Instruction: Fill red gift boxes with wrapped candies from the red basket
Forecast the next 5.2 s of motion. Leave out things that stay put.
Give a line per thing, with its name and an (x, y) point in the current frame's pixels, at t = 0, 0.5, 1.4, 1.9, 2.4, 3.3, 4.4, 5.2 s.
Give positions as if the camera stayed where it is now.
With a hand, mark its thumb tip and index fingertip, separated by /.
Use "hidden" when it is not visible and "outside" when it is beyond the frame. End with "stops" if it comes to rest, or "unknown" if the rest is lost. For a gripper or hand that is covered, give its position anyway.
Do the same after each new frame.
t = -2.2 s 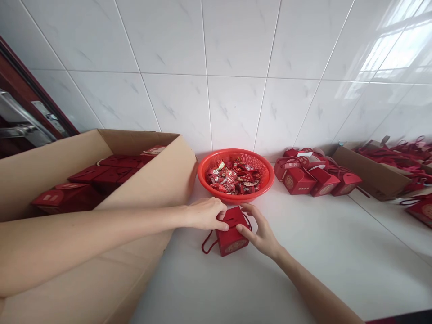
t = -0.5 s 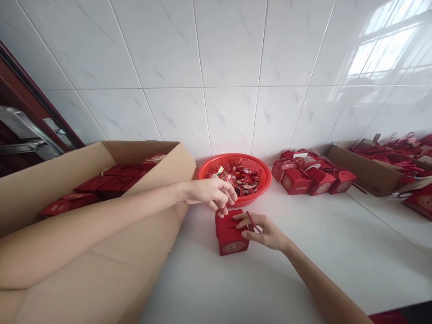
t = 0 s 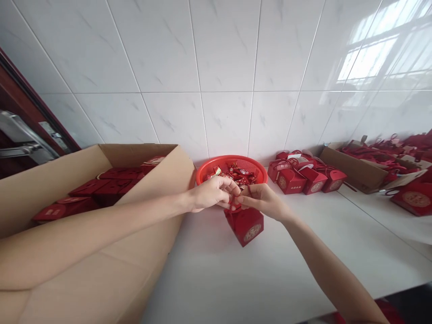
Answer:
red gift box with red cord handles: (245, 223) (228, 233) (236, 261) (237, 258) (233, 271) (255, 282) (286, 277) (259, 276)
left hand: (229, 203)/(238, 196) (240, 191)/(240, 185) (242, 207)/(241, 210) (232, 218)/(225, 217) (234, 232)/(226, 227) (245, 234)/(241, 224) (262, 215)/(261, 203) (265, 235)/(261, 218)

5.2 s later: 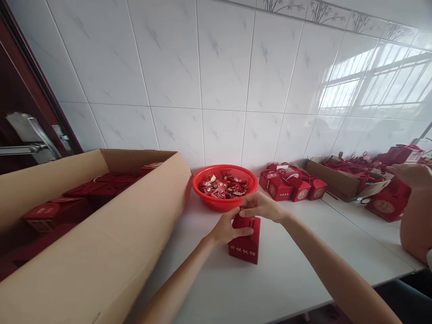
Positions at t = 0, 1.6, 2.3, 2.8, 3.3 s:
red gift box with red cord handles: (245, 239) (311, 200) (329, 198) (326, 198) (330, 198)
left hand: (255, 231)/(251, 218) (264, 282)/(266, 281) (266, 284)/(268, 290) (267, 279)/(267, 284) (268, 281)/(269, 284)
right hand: (240, 215)/(243, 214) (317, 179)/(315, 178) (325, 173)/(328, 173) (323, 178)/(323, 175) unknown

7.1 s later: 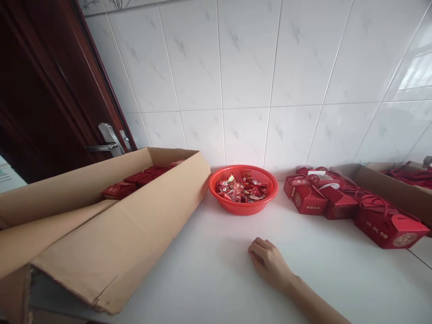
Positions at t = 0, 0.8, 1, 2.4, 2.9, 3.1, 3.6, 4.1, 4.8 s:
red gift box with gold cord handles: hidden hidden hidden (248, 242) (246, 236) (259, 261) (250, 227) (251, 233) (252, 234)
right hand: (256, 252)/(249, 256) (252, 263)/(246, 268) (252, 262)/(247, 269) (275, 228)/(261, 223) (282, 222)/(273, 227) (281, 224)/(275, 225) (284, 225)/(281, 223) (274, 226)/(273, 239) (261, 242)/(259, 225)

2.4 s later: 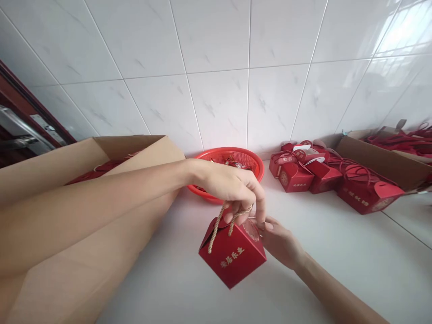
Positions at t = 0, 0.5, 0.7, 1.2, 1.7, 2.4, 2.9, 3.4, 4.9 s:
red gift box with gold cord handles: (232, 251) (230, 237) (248, 265) (234, 228) (237, 230) (238, 231) (236, 229) (231, 232) (229, 239)
left hand: (246, 213)/(264, 231) (244, 235)/(237, 229) (244, 256)/(234, 247) (215, 212)/(212, 214) (223, 221)/(227, 222) (227, 225)/(235, 202) (236, 234)/(234, 202) (237, 240)/(235, 204) (214, 224)/(219, 223)
right hand: (264, 223)/(248, 216) (271, 213)/(262, 219) (270, 215)/(263, 216) (273, 218)/(270, 214) (263, 218)/(262, 231) (249, 238)/(245, 218) (256, 238)/(254, 249) (234, 235)/(236, 236) (241, 234)/(238, 223)

